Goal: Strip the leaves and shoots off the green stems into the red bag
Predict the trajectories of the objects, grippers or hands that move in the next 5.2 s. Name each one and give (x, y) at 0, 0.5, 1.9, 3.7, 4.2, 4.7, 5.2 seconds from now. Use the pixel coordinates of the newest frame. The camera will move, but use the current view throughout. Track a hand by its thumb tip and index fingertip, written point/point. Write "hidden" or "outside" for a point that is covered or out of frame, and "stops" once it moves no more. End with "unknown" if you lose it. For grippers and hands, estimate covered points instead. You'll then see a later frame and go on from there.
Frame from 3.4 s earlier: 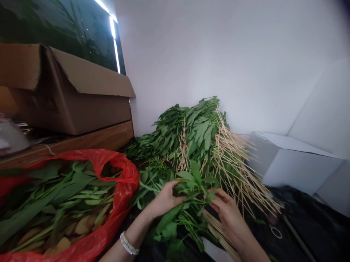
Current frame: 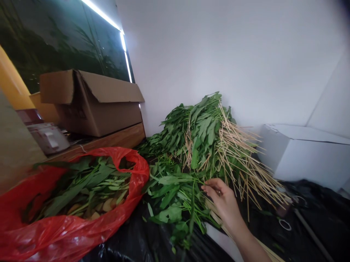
leafy green stem: (195, 182) (192, 181) (190, 185) (191, 182) (194, 187) (191, 190) (190, 186)
right hand: (205, 185)/(206, 185) (204, 187)/(203, 187) (201, 190)/(199, 193) (203, 187)/(199, 188) (201, 190)/(197, 191) (200, 192)/(196, 196) (202, 191)/(199, 190)

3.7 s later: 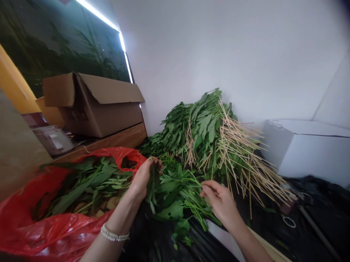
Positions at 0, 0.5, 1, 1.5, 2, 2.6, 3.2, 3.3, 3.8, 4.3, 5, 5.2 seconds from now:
leafy green stem: (191, 180) (194, 185) (192, 188) (190, 184) (192, 188) (191, 189) (191, 189) (191, 189) (190, 190) (188, 195) (190, 189) (193, 187)
left hand: (156, 160)/(158, 165) (189, 184)/(192, 182) (185, 187)/(189, 188) (163, 161)/(166, 166) (183, 191)/(190, 189) (185, 188)/(189, 188) (186, 173)/(186, 179) (191, 179)/(188, 182) (188, 189)/(187, 188) (158, 224)/(165, 219) (154, 184)/(159, 179) (179, 185)/(179, 182)
right hand: (203, 185)/(200, 186) (201, 187)/(197, 189) (200, 190)/(196, 194) (202, 188)/(199, 188) (202, 192)/(194, 190) (198, 192)/(195, 197) (200, 195)/(193, 195) (199, 195)/(195, 198) (200, 193)/(194, 191) (196, 198)/(194, 202) (199, 193)/(194, 187) (204, 190)/(198, 185)

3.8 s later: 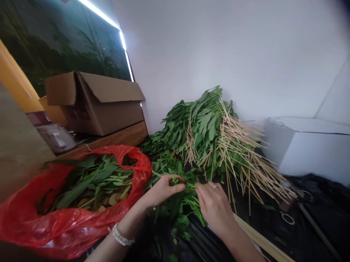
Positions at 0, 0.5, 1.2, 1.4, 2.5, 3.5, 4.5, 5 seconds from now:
leafy green stem: hidden hidden hidden hidden (203, 172) (194, 180) (192, 185) (192, 180)
left hand: (188, 185)/(187, 185) (158, 219)/(165, 214) (154, 181)/(160, 176) (180, 182)/(180, 179) (170, 148)/(167, 145) (188, 176)/(193, 174) (190, 185)/(189, 185) (160, 159)/(162, 161)
right hand: (199, 190)/(194, 188) (196, 194)/(194, 199) (199, 190)/(194, 183) (204, 187)/(198, 182) (202, 181)/(196, 185) (202, 187)/(197, 186) (197, 191)/(196, 198) (201, 186)/(199, 193)

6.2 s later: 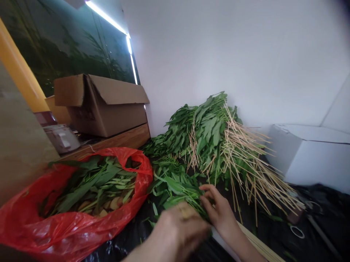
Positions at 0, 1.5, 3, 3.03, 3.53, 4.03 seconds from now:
leafy green stem: (192, 194) (194, 200) (184, 191) (184, 191) (182, 178) (185, 180)
left hand: (198, 220)/(206, 218) (189, 200)/(193, 200) (166, 175)/(169, 172) (166, 175)/(169, 172) (159, 175)/(160, 171) (166, 174)/(166, 171)
right hand: (202, 196)/(199, 191) (199, 201)/(197, 208) (199, 201)/(199, 206) (197, 202)/(198, 206) (210, 189)/(206, 188) (209, 192)/(204, 189)

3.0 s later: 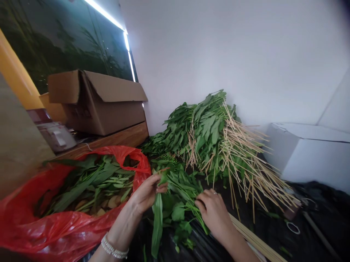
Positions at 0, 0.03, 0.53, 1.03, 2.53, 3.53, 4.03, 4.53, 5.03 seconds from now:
leafy green stem: (183, 189) (183, 189) (181, 177) (183, 179) (183, 186) hidden hidden hidden hidden
green stem with long narrow leaves: hidden hidden hidden hidden (170, 249) (178, 202) (180, 204) (182, 198) (184, 195)
left hand: (165, 173)/(168, 170) (164, 174)/(168, 171) (157, 174)/(158, 170) (165, 172)/(165, 170) (189, 254)/(200, 255) (178, 199)/(179, 207) (172, 206)/(178, 210) (158, 174)/(160, 175) (178, 189)/(173, 188)
right hand: (197, 200)/(197, 204) (196, 200)/(197, 204) (209, 188)/(205, 186) (208, 191)/(203, 187) (205, 193)/(200, 190) (203, 201)/(191, 197) (203, 202)/(194, 199) (200, 201)/(194, 205) (202, 200)/(194, 198)

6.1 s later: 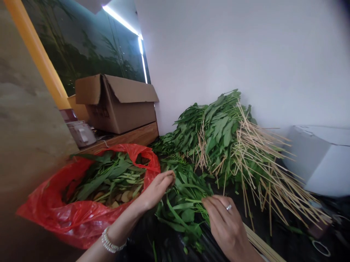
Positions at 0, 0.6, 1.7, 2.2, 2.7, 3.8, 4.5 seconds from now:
green stem with long narrow leaves: (190, 200) (194, 202) (183, 189) (177, 192) (176, 192) (195, 202) (198, 201)
left hand: (175, 176)/(173, 186) (191, 201)/(190, 200) (164, 168)/(159, 174) (161, 169)/(159, 177) (166, 180)/(168, 180) (186, 204)/(190, 205) (195, 202)/(195, 198)
right hand: (212, 207)/(200, 200) (210, 209)/(201, 202) (209, 201)/(207, 205) (208, 202)/(205, 204) (208, 202)/(206, 205) (206, 206)/(202, 210) (208, 206)/(207, 215)

